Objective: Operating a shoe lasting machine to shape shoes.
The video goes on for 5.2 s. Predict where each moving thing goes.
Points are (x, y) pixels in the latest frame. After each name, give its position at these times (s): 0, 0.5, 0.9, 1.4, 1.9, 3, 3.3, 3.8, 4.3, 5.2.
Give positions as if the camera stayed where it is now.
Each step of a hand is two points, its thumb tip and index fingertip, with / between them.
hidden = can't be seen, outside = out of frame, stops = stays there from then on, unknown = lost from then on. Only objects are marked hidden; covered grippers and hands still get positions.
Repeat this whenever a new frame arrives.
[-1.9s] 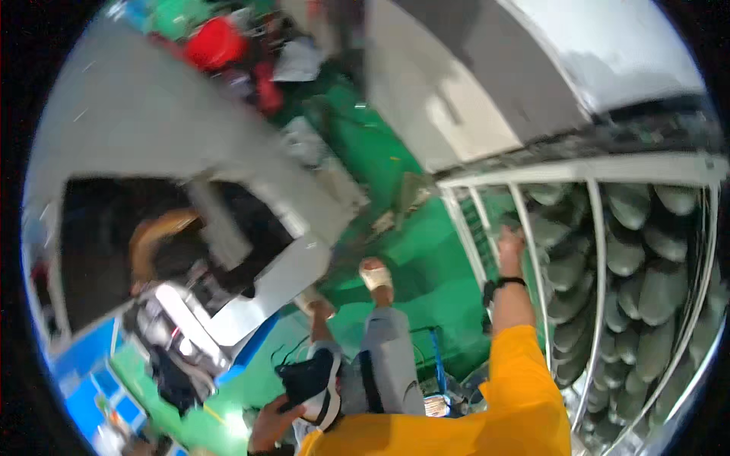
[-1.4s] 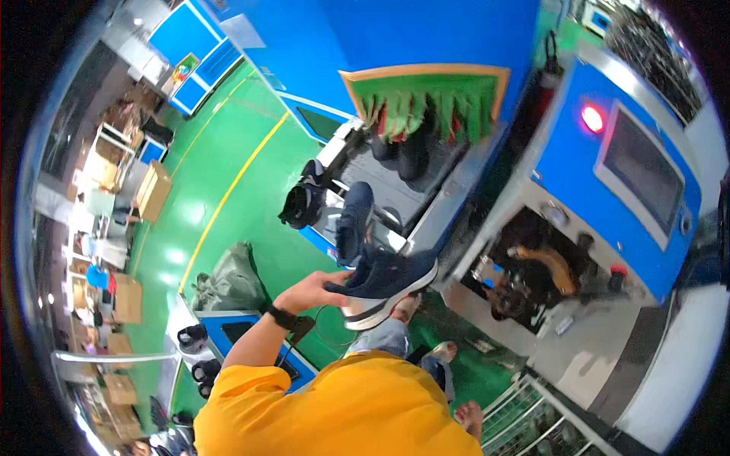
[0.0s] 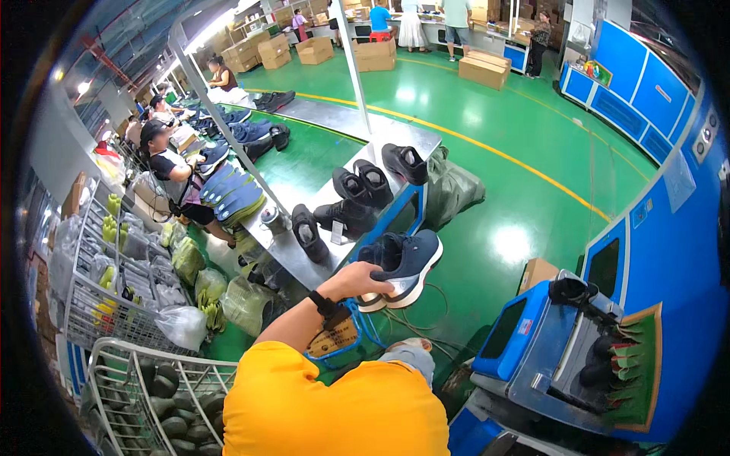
navy sneaker with white sole: (408, 267) (378, 198) (318, 155) (300, 162) stops
navy sneaker with white sole: (375, 264) (347, 190) (296, 155) hidden hidden hidden hidden hidden hidden hidden
black sneaker: (598, 374) (598, 374) (598, 374) (598, 374) (598, 374) (617, 378) (575, 362) (562, 359) (562, 359) (527, 355)
black sneaker: (606, 347) (606, 347) (606, 347) (606, 347) (606, 347) (606, 347) (606, 347) (609, 340) (587, 338) (551, 348)
left hand: (392, 290)/(379, 277) (358, 215)/(347, 206) (309, 166)/(299, 161) (355, 173)/(354, 169) (521, 359)/(528, 356) (604, 381)/(615, 362) (560, 376)/(571, 354) (603, 349)/(611, 329) (569, 342)/(585, 323) (501, 325)/(500, 312)
right hand: (458, 450)/(461, 448) (460, 440)/(461, 441) (457, 424)/(456, 428) (469, 422)/(477, 421) unknown

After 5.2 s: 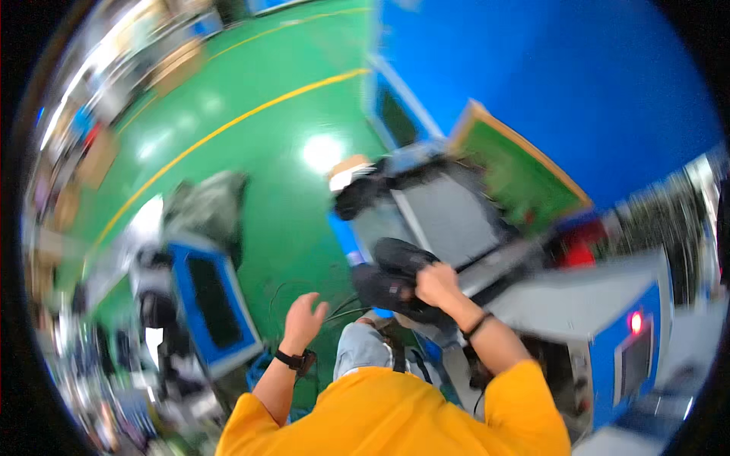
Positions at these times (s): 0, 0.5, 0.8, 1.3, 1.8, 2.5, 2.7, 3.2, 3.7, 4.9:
black sneaker: (388, 291) (371, 314) (292, 307) (132, 291) (132, 308) stops
black sneaker: (405, 260) (375, 286) (301, 278) (138, 265) (128, 321) stops
pair of black sneakers with red accents: hidden hidden hidden hidden hidden (498, 218) (498, 218) (498, 218) (503, 212) (484, 225)
left hand: (329, 305)/(320, 293) (303, 406)/(300, 403) (280, 401)/(282, 400) (285, 429)/(292, 430) (270, 409)/(275, 408) (404, 281)/(414, 268) (413, 257)/(426, 241) (408, 255)/(423, 240) (418, 257)/(424, 248) (278, 380)/(281, 380)
right hand: (423, 285)/(428, 284) (386, 324)/(398, 317) (294, 316)/(305, 307) (109, 308)/(115, 295) (230, 322)/(235, 322) (542, 186)/(545, 177) (555, 190)/(557, 177) (558, 227)/(557, 218) (496, 233)/(529, 217) (479, 200)/(478, 198)

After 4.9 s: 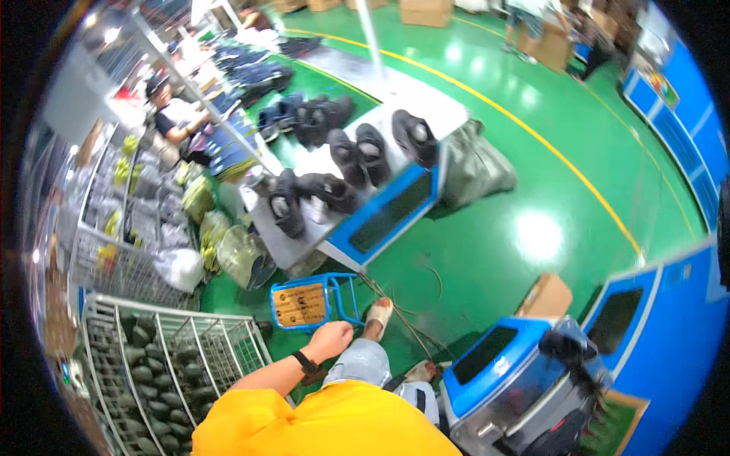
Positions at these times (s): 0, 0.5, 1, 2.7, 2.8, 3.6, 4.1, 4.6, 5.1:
pair of black sneakers with red accents: (559, 440) (536, 326) (429, 162) (422, 109) stops
navy sneaker with white sole: hidden hidden hidden hidden hidden (557, 453) (559, 444) (567, 436) outside
left hand: (353, 333)/(351, 333) (322, 296)/(324, 297) (294, 313)/(296, 317) (332, 222)/(336, 213) (329, 221)/(333, 212) (353, 231)/(348, 215) (350, 352)/(351, 343) (433, 394)/(437, 384) outside
right hand: (578, 425)/(578, 422) (545, 362)/(547, 359) (467, 180)/(474, 179) (442, 236)/(443, 238) (438, 252)/(439, 253) (490, 439)/(494, 440) (556, 435)/(552, 448) (549, 433)/(543, 429) outside

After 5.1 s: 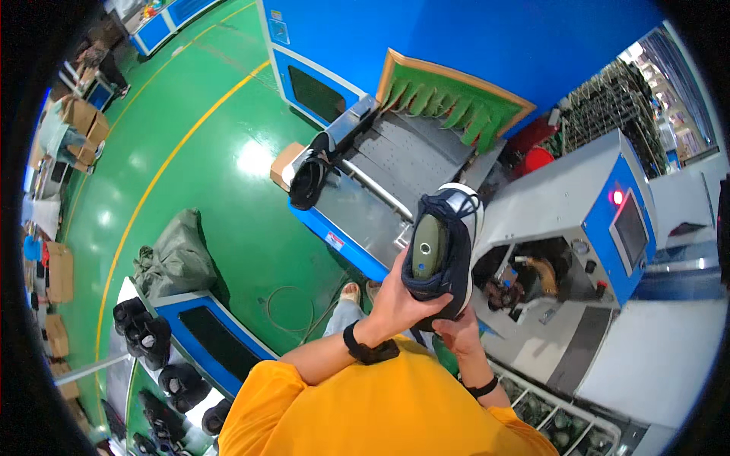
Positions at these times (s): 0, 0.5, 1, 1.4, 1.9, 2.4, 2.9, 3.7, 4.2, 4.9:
navy sneaker with white sole: (445, 256) (496, 316) (548, 374) (562, 374) (527, 365) (502, 370) (511, 372) (557, 375) (560, 370) (554, 361)
green shoe last: (428, 247) (445, 282) (493, 348) (513, 348) (499, 334) (484, 321) (511, 328) (506, 344) (505, 338) (511, 337)
left hand: (449, 301)/(421, 246) (463, 341)/(457, 291) (505, 328)/(494, 313) (508, 321)/(506, 320) (485, 300)/(483, 301) (477, 295)/(473, 294) (493, 302)/(495, 300) (519, 328)/(518, 312) (502, 249)/(501, 256) (490, 336)/(486, 340)
right hand: (432, 326)/(442, 288) (473, 353)/(474, 306) (526, 366)/(509, 334) (544, 369)/(531, 339) (514, 357)/(516, 324) (500, 358)/(496, 333) (521, 363)/(515, 332) (533, 370)/(533, 340) (531, 367)/(521, 343) (531, 369)/(519, 351)

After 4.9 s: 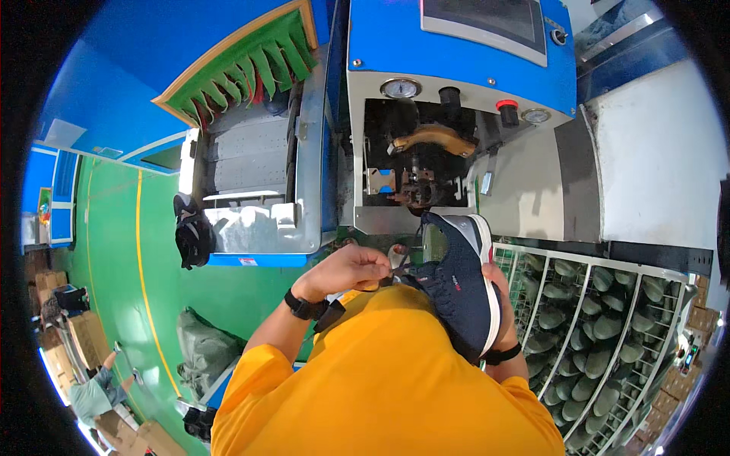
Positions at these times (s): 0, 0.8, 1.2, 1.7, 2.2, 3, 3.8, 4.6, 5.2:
navy sneaker with white sole: (459, 283) (457, 273) (456, 271) (458, 269) (461, 251) (431, 188) (435, 171) (405, 304) (348, 260)
green shoe last: (435, 244) (425, 239) (429, 247) (437, 242) (432, 219) hidden hidden (426, 204) (437, 258)
left hand: (388, 268)/(390, 274) (418, 256)/(406, 255) (408, 235)/(411, 244) (370, 278)/(370, 283) (370, 257)/(372, 254) (348, 233)/(356, 233) (365, 225)/(367, 227) (400, 248)/(409, 275) (345, 255)/(343, 256)
right hand: (483, 272)/(466, 249) (472, 259)/(474, 225) (481, 264)/(468, 232) (471, 269)/(460, 237) (475, 241)/(490, 203) (418, 183)/(451, 148) (416, 212)/(457, 174) (408, 322)/(443, 276) (440, 296)/(453, 262)

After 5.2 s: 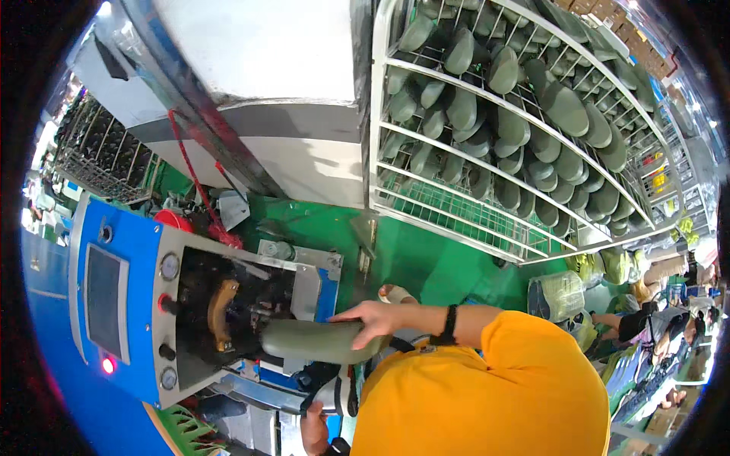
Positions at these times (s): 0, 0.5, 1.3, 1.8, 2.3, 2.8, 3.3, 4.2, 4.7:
navy sneaker with white sole: (331, 388) (384, 360) (317, 424) outside stops
green shoe last: (319, 341) (461, 218) hidden hidden hidden hidden hidden hidden hidden
navy sneaker with white sole: hidden hidden hidden hidden hidden hidden (224, 430) (216, 442) (241, 415)
left hand: (312, 403)/(319, 399) (378, 364)/(370, 362) outside (318, 450)/outside (204, 422)/(199, 419) (197, 410)/(198, 414) (224, 420)/(227, 435) outside/(229, 448) (286, 448)/(236, 433)
right hand: (356, 347)/(331, 318) (454, 224)/(471, 215) (360, 267)/(355, 260) (163, 390)/(144, 381) (167, 383)/(149, 373) (160, 385)/(158, 367) (168, 392)/(151, 377) (232, 448)/(182, 399) (240, 396)/(191, 378)

